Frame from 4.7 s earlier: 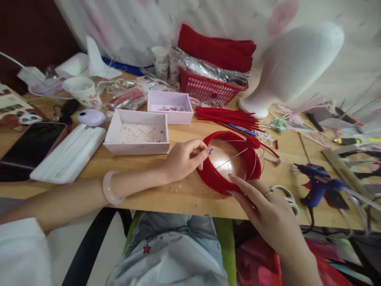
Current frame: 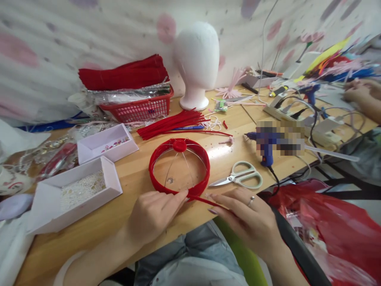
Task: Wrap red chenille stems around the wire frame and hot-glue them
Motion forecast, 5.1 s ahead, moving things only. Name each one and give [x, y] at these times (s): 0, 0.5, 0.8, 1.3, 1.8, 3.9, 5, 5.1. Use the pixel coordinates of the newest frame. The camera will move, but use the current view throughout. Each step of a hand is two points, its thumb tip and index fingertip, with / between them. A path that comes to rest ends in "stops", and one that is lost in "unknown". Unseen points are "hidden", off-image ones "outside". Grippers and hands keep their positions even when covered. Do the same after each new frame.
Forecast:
blue hot glue gun: [266, 143] [266, 143] [280, 138] [252, 214] [243, 209] [268, 146] [267, 149] [267, 149]
single red chenille stem: [205, 201] [207, 200] [207, 200] [198, 198] [197, 198] [205, 200] [194, 189] [194, 189]
right hand: [221, 202]/[216, 196] [257, 148]/[265, 148] [265, 138]/[267, 140] [233, 221]/[238, 212] [227, 214]/[234, 211] [263, 161]/[272, 171] [220, 179]/[200, 184] [220, 177]/[200, 183]

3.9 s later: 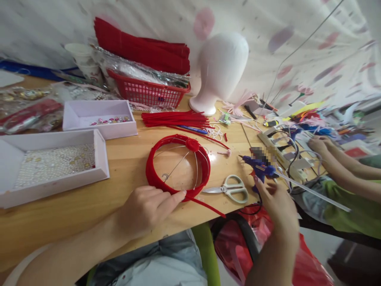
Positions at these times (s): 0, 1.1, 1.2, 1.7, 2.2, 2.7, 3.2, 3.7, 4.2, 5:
red-wrapped round wire frame: [178, 167] [177, 168] [177, 169] [177, 167] [184, 162] [187, 161] [189, 161] [190, 161] [193, 162] [195, 162]
single red chenille stem: [207, 206] [196, 192] [196, 192] [195, 190] hidden hidden hidden hidden hidden hidden
left hand: [176, 199]/[183, 194] [176, 196]/[183, 191] [178, 197]/[182, 191] [175, 197]/[182, 192] [158, 174]/[166, 164] [159, 170]/[165, 159] [182, 183]/[185, 176] [175, 182]/[184, 176] [164, 177]/[170, 166] [168, 182]/[180, 170]
right hand: [255, 180]/[257, 190] [222, 188]/[202, 188] [222, 187]/[202, 187] [212, 178]/[203, 180] [203, 187]/[189, 184] [203, 188]/[193, 184] [204, 189]/[191, 184] [205, 187]/[198, 183] [210, 187]/[199, 181] [216, 192]/[199, 184]

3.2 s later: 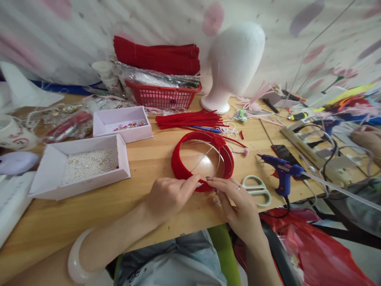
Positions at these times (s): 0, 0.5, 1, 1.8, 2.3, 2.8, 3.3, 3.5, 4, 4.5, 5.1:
red-wrapped round wire frame: [202, 161] [203, 161] [207, 162] [209, 162] [211, 163] [211, 163] [211, 162] [210, 163] [210, 163] [208, 163] [207, 162]
left hand: [197, 183]/[199, 176] [189, 182]/[198, 176] [179, 177]/[184, 166] [182, 182]/[194, 170] [196, 198]/[200, 195] [183, 212]/[182, 221] [144, 170]/[147, 165] [149, 171]/[162, 151] [169, 181]/[186, 161] [174, 189]/[190, 164] [175, 195]/[181, 159]
right hand: [220, 190]/[206, 185] [220, 188]/[212, 183] [226, 188]/[214, 182] [232, 193]/[213, 184] stops

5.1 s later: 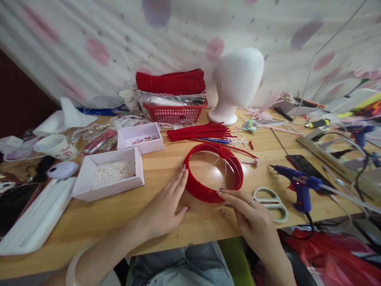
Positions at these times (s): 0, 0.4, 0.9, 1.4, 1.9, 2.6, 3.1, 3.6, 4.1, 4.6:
left hand: [183, 204]/[189, 169] [182, 191]/[186, 169] [178, 157]/[180, 158] [198, 151]/[197, 160] [202, 131]/[200, 138] [180, 161]/[177, 162] [174, 152]/[175, 137] [177, 169]/[184, 152] [204, 198]/[212, 187] [211, 198]/[212, 194]

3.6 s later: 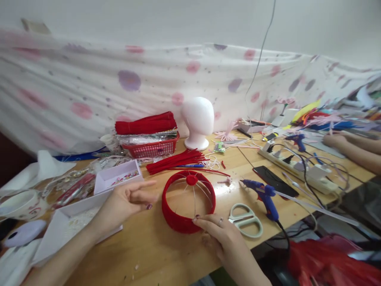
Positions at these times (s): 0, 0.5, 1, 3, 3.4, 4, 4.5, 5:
left hand: [150, 204]/[158, 185] [178, 229]/[186, 215] [185, 226]/[189, 222] [180, 234]/[188, 219] [183, 232]/[189, 214] [182, 228]/[187, 217] [184, 224]/[185, 219] [182, 223]/[182, 214]

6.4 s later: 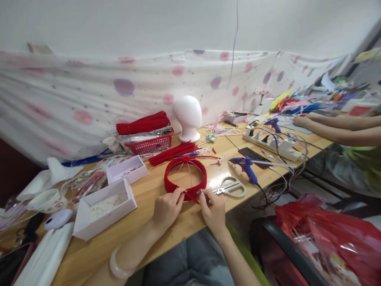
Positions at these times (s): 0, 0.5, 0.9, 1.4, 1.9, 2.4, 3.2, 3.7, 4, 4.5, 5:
blue hot glue gun: [245, 166] [245, 166] [247, 166] [219, 193] [217, 195] [216, 195] [217, 197] stops
right hand: [201, 193]/[197, 199] [241, 167]/[250, 166] [239, 168]/[241, 172] [212, 196]/[212, 197] [208, 197]/[212, 201] [209, 198]/[209, 197] [208, 200]/[214, 199] [206, 200]/[213, 201] [207, 200]/[215, 201] stops

